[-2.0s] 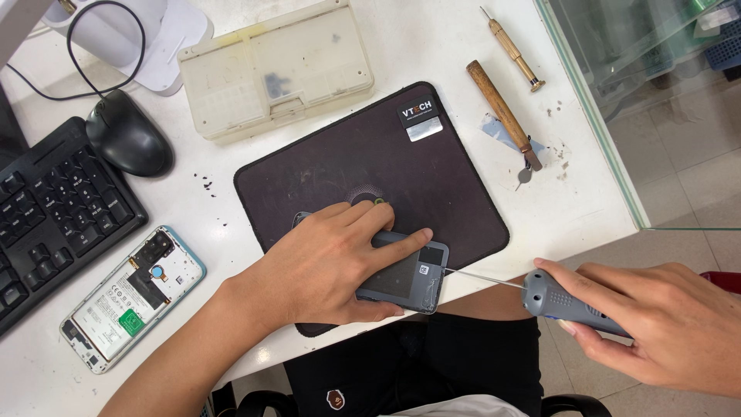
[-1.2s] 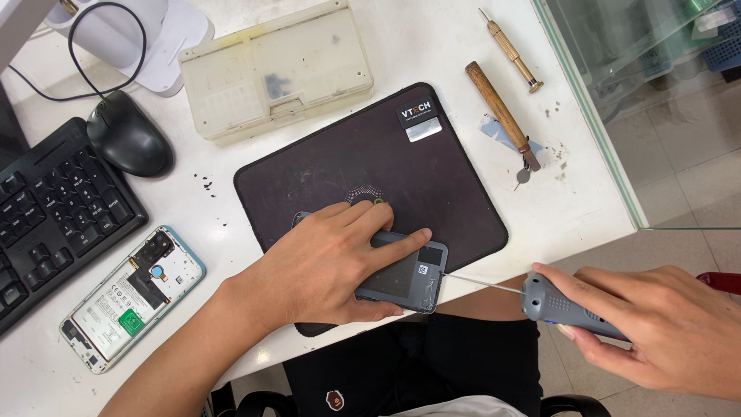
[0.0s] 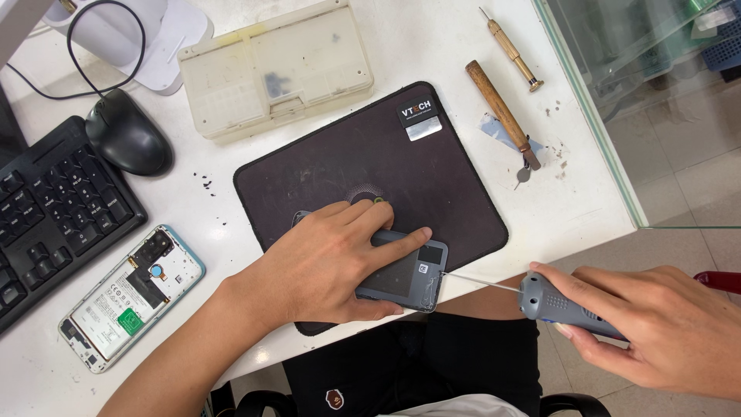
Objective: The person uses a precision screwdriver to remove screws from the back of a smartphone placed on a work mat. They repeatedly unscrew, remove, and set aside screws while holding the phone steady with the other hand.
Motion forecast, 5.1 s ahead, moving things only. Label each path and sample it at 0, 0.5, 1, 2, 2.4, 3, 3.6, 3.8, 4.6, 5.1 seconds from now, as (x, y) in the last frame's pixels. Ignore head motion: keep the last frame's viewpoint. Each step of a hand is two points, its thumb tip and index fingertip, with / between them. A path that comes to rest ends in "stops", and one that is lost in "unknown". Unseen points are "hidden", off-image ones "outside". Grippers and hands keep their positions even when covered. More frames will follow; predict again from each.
gray electric screwdriver: (567, 307) (568, 307) (568, 310) (568, 309) (567, 309) (565, 305) (545, 324) (551, 330) (472, 376) (514, 353)
gray smartphone back cover: (370, 261) (370, 260) (370, 260) (370, 259) (371, 258) (370, 255) (378, 237) (370, 236) stops
left hand: (396, 317)/(421, 238) (396, 316)/(421, 237) (396, 316)/(421, 238) (397, 315)/(421, 236) (396, 315)/(420, 236) (395, 314)/(421, 234) (393, 302)/(431, 231) (400, 308)/(432, 222) (403, 302)/(417, 308) (192, 217)/(190, 217)
right hand: (574, 339)/(534, 270) (576, 339)/(535, 272) (575, 340)/(534, 275) (574, 339)/(533, 273) (572, 338)/(531, 271) (565, 333)/(527, 267) (541, 342)/(517, 286) (552, 351)/(519, 300) (498, 375)/(437, 351) (537, 360)/(487, 320)

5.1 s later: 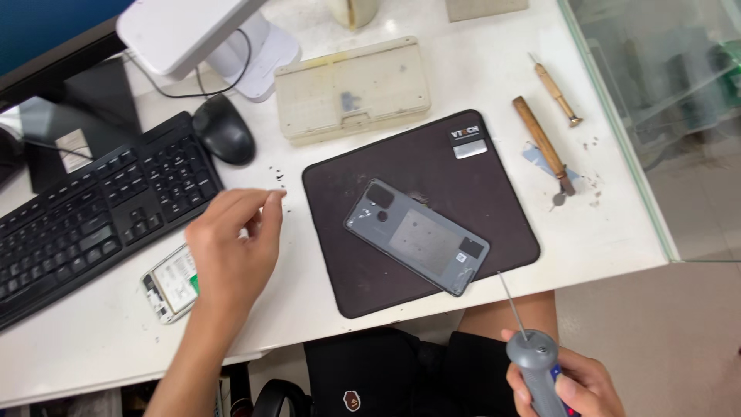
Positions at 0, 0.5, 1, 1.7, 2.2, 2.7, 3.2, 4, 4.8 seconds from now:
gray electric screwdriver: (540, 372) (557, 354) (559, 358) (561, 374) (597, 334) (605, 318) (605, 329) (602, 333) (595, 334)
gray smartphone back cover: (417, 236) (417, 236) (417, 236) (425, 247) (440, 251) (436, 252) stops
left hand: (277, 199)/(275, 199) (273, 184)/(261, 192) (270, 194)/(270, 163) (417, 291)/(447, 221) (443, 291)/(477, 226) (456, 297)/(473, 230) (448, 294)/(467, 231) stops
right hand: (564, 377)/(513, 339) (571, 360)/(534, 322) (568, 364)/(533, 320) (570, 392)/(530, 336) (587, 350)/(575, 293) (613, 343)/(577, 276) (614, 361)/(580, 296) (607, 368)/(578, 301) (601, 366)/(570, 299)

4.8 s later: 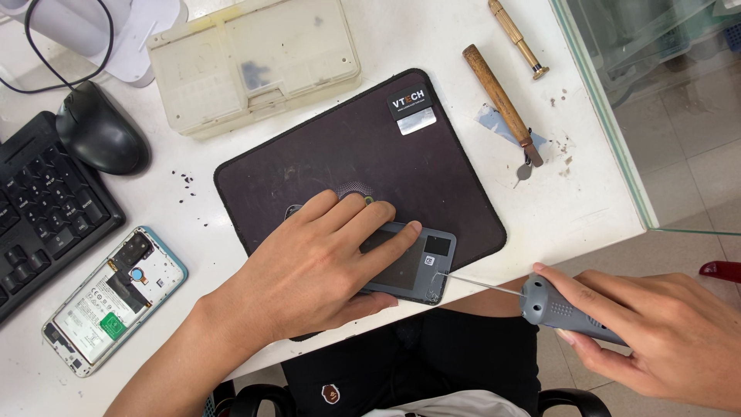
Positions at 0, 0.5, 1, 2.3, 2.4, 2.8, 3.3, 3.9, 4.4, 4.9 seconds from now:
gray electric screwdriver: (568, 310) (565, 314) (561, 316) (559, 326) stops
right hand: (574, 345)/(543, 273) (570, 348)/(537, 277) (568, 347)/(535, 278) (569, 354)/(527, 288) (571, 355)/(530, 290) (575, 355)/(533, 290) (577, 355)/(534, 290) (575, 358)/(530, 291) stops

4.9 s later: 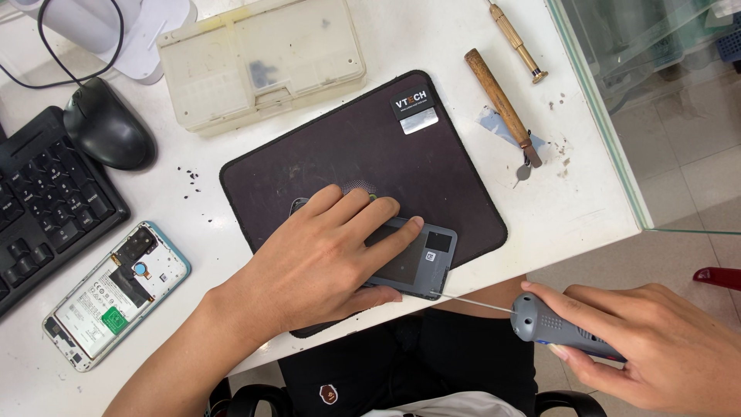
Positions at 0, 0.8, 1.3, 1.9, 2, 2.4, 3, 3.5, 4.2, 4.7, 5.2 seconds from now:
gray electric screwdriver: (559, 327) (549, 335) (477, 369) (491, 364) (499, 362) (503, 354) (571, 336) (601, 301) (600, 305) stops
gray smartphone back cover: (374, 250) (375, 232) (360, 238) (360, 238) (360, 238) (360, 238) (360, 238) (374, 233) stops
left hand: (398, 303)/(411, 227) (408, 300)/(400, 217) (413, 320)/(426, 320) (185, 253)/(196, 249) (183, 236)/(187, 235) (182, 191)/(173, 197) (290, 271)/(284, 227) (412, 307)/(430, 243) stops
right hand: (565, 354)/(524, 291) (551, 363)/(521, 301) (497, 381)/(457, 336) (506, 378)/(478, 334) (510, 373)/(482, 327) (509, 357)/(490, 314) (569, 354)/(565, 297) (607, 333)/(579, 256) (609, 338)/(578, 261) stops

